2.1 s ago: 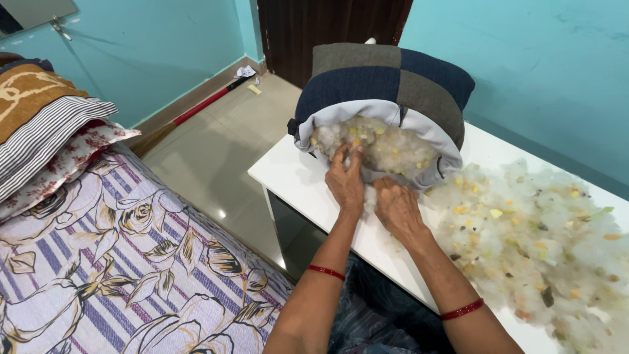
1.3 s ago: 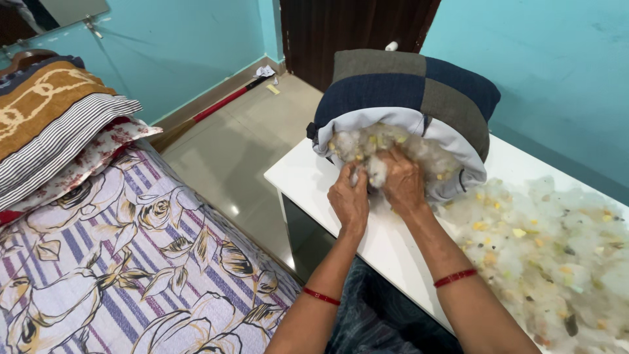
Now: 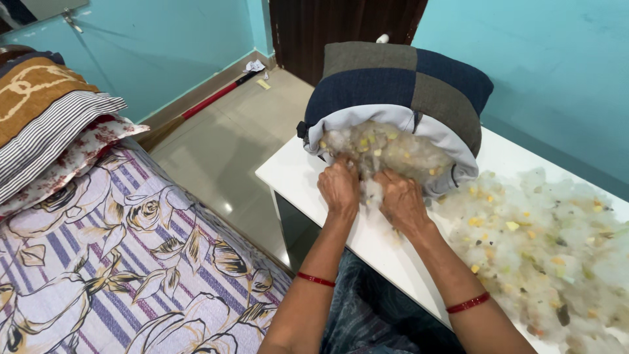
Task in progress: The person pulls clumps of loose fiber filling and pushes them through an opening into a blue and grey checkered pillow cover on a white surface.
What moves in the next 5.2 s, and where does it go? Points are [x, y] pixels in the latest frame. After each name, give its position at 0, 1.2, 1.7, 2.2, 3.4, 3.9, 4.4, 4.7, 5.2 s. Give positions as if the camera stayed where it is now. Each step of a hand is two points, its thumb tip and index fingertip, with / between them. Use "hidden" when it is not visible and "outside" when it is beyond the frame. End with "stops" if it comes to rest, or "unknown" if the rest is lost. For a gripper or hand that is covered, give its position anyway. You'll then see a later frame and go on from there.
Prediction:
clump of white fiber filling: [372, 192] [378, 174] [377, 177] [374, 185] [362, 164] [383, 198] [369, 168] [387, 190] [475, 203]
left hand: [353, 165]/[347, 159] [364, 165]/[362, 163] [365, 153]/[358, 156] [357, 160]/[359, 163] [362, 184]/[358, 183] [358, 164]/[361, 167] [363, 185]/[359, 173] [387, 213]/[378, 171] [473, 228]/[468, 168]
right hand: [387, 191]/[379, 181] [390, 177]/[385, 147] [390, 174]/[382, 163] [384, 188]/[379, 164] [367, 171]/[363, 142] [395, 195]/[388, 183] [380, 165]/[377, 154] [396, 201]/[393, 182] [474, 216]/[489, 188]

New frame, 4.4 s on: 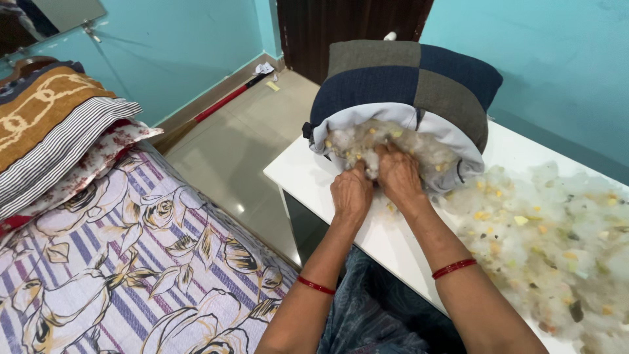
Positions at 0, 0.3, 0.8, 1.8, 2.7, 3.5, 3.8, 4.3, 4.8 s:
clump of white fiber filling: [371, 163] [389, 185] [477, 196] [532, 237] hidden hidden hidden hidden hidden
left hand: [366, 180]/[362, 168] [390, 208]/[380, 166] [475, 221]/[469, 160] [542, 266]/[539, 206] [445, 181]/[446, 173] [396, 152]/[397, 151] [397, 147]/[397, 148] [416, 142]/[415, 142] [394, 160]/[395, 163]
right hand: [382, 159]/[379, 149] [398, 196]/[395, 177] [476, 209]/[490, 180] [521, 256]/[536, 221] [525, 222]/[534, 210] [413, 152]/[409, 153] [423, 136]/[419, 141] [414, 185]/[408, 192] [432, 139]/[426, 139]

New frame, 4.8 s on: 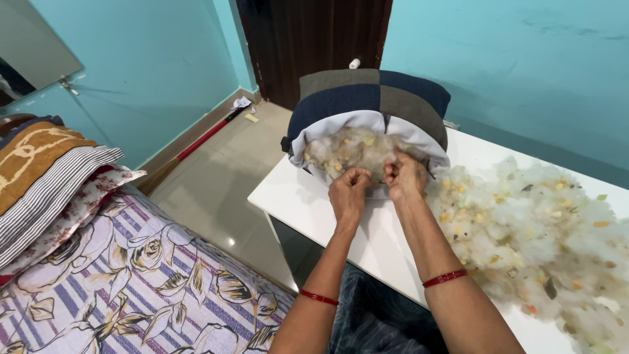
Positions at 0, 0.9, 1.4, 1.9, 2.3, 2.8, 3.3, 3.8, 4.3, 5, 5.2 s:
clump of fiber filling with yellow foam bits: hidden [376, 170] [380, 194] [377, 191] [375, 185] [377, 211] [371, 175] [376, 214] [372, 182] [382, 218] [379, 208]
left hand: [365, 173]/[367, 175] [361, 175]/[363, 177] [371, 151]/[363, 166] [363, 171]/[365, 174] [360, 174]/[360, 180] [361, 147]/[363, 155] [354, 184]/[360, 186] [374, 154]/[367, 163] [357, 186]/[357, 186] [380, 156]/[377, 160] [370, 165]/[370, 166]
right hand: [398, 149]/[393, 150] [384, 155]/[380, 161] [388, 182]/[382, 183] [381, 169]/[377, 173] [381, 165]/[379, 163] [378, 196]/[382, 209] [377, 149]/[377, 146] [383, 199]/[377, 203] [382, 150]/[375, 151] [392, 200]/[395, 202] [389, 184]/[385, 186]

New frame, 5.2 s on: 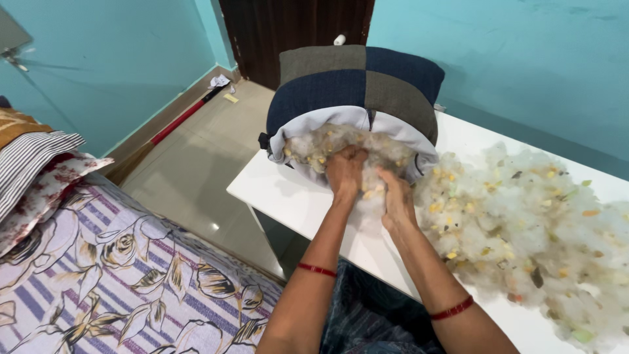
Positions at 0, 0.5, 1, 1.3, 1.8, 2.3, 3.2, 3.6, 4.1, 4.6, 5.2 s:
clump of fiber filling with yellow foam bits: [371, 195] [362, 175] [354, 193] [357, 187] [366, 193] [364, 183] [362, 181] [368, 176] [363, 178] [366, 178] [364, 173]
left hand: [362, 151]/[362, 152] [343, 166]/[344, 163] [330, 145]/[334, 144] [337, 166]/[340, 165] [358, 168]/[353, 170] [342, 157]/[339, 154] [323, 160]/[319, 157] [357, 163]/[355, 165] [338, 158]/[335, 157] [357, 159]/[349, 151] [370, 166]/[363, 169]
right hand: [382, 170]/[378, 172] [374, 155]/[371, 155] [359, 173]/[356, 178] [358, 167]/[359, 160] [363, 165]/[359, 168] [355, 175]/[362, 155] [351, 178]/[353, 170] [360, 173]/[355, 163] [353, 178]/[356, 172] [361, 181]/[358, 164] [367, 171]/[357, 154]

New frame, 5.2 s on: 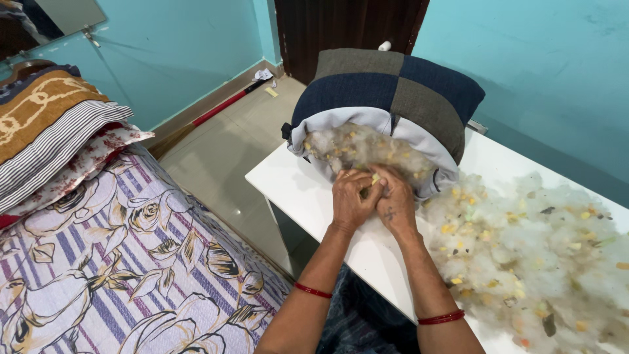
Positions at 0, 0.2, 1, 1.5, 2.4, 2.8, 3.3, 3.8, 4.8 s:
clump of fiber filling with yellow foam bits: [376, 185] [377, 187] [368, 196] [370, 187] [369, 192] [369, 199] [370, 194] [371, 202] [372, 202]
left hand: [383, 179]/[376, 181] [370, 169]/[362, 168] [357, 192]/[362, 183] [352, 161]/[347, 159] [339, 167]/[333, 169] [361, 194]/[365, 183] [333, 161]/[331, 168] [363, 198]/[367, 189] [362, 193]/[367, 182]
right hand: [379, 184]/[372, 165] [378, 186]/[375, 175] [379, 199]/[362, 167] [375, 190]/[381, 173] [376, 194]/[379, 176] [379, 201]/[367, 172] [381, 196]/[378, 177] [374, 199]/[365, 179] [378, 196]/[371, 180]

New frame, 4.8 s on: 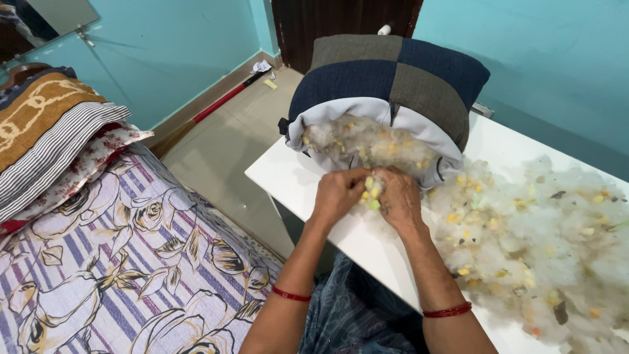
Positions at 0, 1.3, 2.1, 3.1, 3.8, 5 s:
clump of fiber filling with yellow foam bits: [372, 192] [373, 195] [374, 193] [379, 195] [578, 231] [499, 198]
left hand: [363, 183]/[367, 172] [379, 154]/[374, 145] [372, 167]/[371, 166] [378, 178]/[376, 169] [555, 263]/[568, 213] [423, 150]/[429, 143]
right hand: [379, 185]/[371, 170] [386, 193]/[386, 184] [389, 189]/[384, 184] [390, 195]/[381, 173] [588, 248]/[621, 209] [522, 206]/[531, 193]

